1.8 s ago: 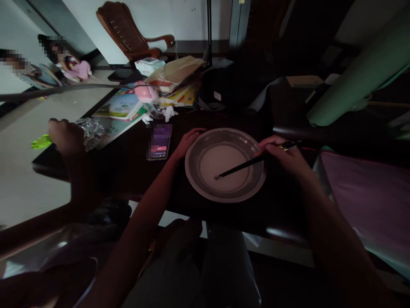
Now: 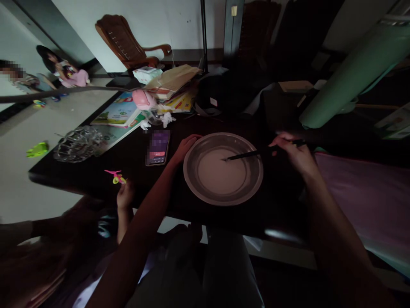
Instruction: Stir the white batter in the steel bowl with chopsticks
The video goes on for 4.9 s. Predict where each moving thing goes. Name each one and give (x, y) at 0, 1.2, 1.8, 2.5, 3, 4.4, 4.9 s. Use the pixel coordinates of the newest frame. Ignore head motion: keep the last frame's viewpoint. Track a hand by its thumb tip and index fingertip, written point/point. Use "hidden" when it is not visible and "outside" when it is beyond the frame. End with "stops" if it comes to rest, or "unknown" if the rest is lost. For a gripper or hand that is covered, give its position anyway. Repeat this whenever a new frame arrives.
pair of black chopsticks: (266, 151) (265, 152) (260, 162) (269, 155) (269, 158) (254, 162) (262, 154)
right hand: (273, 139)/(269, 148) (273, 140)/(267, 150) (267, 146)/(263, 158) (276, 139)/(270, 151) (275, 141)/(271, 153) (263, 149)/(259, 158) (270, 142)/(265, 152)

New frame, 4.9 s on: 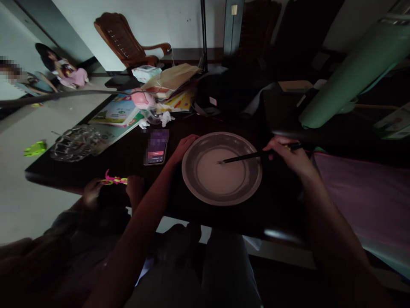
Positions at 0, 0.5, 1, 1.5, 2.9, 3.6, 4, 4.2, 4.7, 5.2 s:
pair of black chopsticks: (261, 154) (268, 156) (264, 162) (253, 162) (272, 154) (256, 155) (256, 156) (269, 160) (261, 163) (250, 165)
right hand: (269, 142)/(264, 152) (274, 140)/(270, 152) (269, 145)/(266, 157) (262, 149)/(259, 158) (277, 137)/(273, 149) (265, 144)/(261, 153) (264, 146)/(260, 154) (274, 141)/(271, 154) (267, 147)/(266, 159) (258, 151)/(256, 161)

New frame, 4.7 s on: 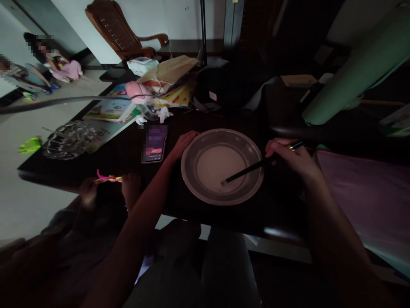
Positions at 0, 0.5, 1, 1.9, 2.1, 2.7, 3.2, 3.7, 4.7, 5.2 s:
pair of black chopsticks: (264, 162) (252, 163) (252, 160) (262, 163) (260, 151) (275, 148) (277, 151) (279, 153) (275, 148) (271, 149)
right hand: (271, 144)/(268, 157) (261, 149)/(258, 159) (261, 149)/(259, 158) (270, 146)/(266, 158) (267, 141)/(264, 150) (286, 132)/(278, 146) (286, 133)/(279, 148) (287, 134)/(281, 148) (284, 133)/(278, 147) (281, 134)/(273, 148)

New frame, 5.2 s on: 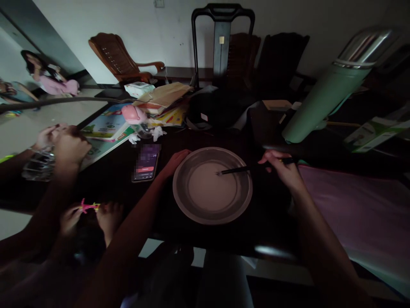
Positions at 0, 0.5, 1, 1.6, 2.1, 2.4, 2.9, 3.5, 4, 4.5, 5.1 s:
pair of black chopsticks: (258, 167) (264, 165) (255, 167) (265, 170) (264, 168) (242, 173) (247, 171) (258, 175) (253, 177) (246, 175) (257, 169)
left hand: (189, 151)/(194, 157) (189, 151)/(195, 157) (189, 151)/(195, 157) (189, 151)/(195, 158) (188, 151)/(194, 157) (188, 152)/(194, 158) (188, 152)/(194, 157) (188, 152)/(194, 158) (188, 152)/(194, 158) (179, 147)/(186, 155) (177, 142)/(179, 150)
right hand: (264, 154)/(259, 166) (269, 152)/(266, 165) (259, 157)/(257, 166) (269, 153)/(266, 166) (268, 153)/(266, 164) (247, 167)/(246, 173) (251, 163)/(250, 170) (261, 158)/(259, 170) (255, 162)/(254, 172) (252, 164)/(250, 172) (261, 156)/(258, 167)

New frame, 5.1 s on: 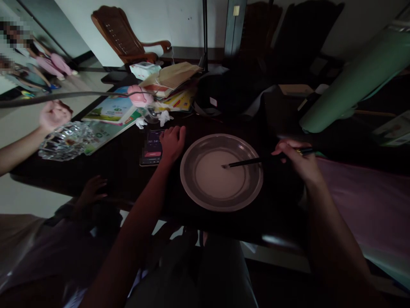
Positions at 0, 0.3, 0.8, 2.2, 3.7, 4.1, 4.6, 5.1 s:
pair of black chopsticks: (269, 158) (260, 157) (274, 156) (256, 167) (263, 158) (260, 158) (264, 161) (256, 162)
left hand: (184, 127)/(186, 136) (195, 135)/(198, 144) (195, 137)/(198, 146) (195, 138)/(197, 147) (193, 137)/(193, 147) (193, 135)/(191, 146) (194, 136)/(187, 146) (194, 136)/(194, 150)
right hand: (276, 144)/(271, 156) (266, 148)/(264, 156) (279, 140)/(273, 153) (264, 154)/(259, 164) (275, 141)/(267, 156) (272, 143)/(266, 158) (277, 141)/(268, 159) (269, 146)/(263, 160)

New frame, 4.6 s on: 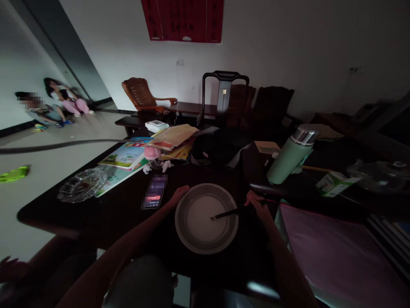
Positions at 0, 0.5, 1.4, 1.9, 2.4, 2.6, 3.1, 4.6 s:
left hand: (192, 187)/(185, 193) (192, 187)/(190, 197) (187, 194)/(182, 203) stops
right hand: (247, 195)/(244, 208) (242, 199)/(240, 209) (241, 202)/(239, 210) (248, 198)/(243, 209) (244, 201)/(241, 210) (247, 198)/(243, 207) stops

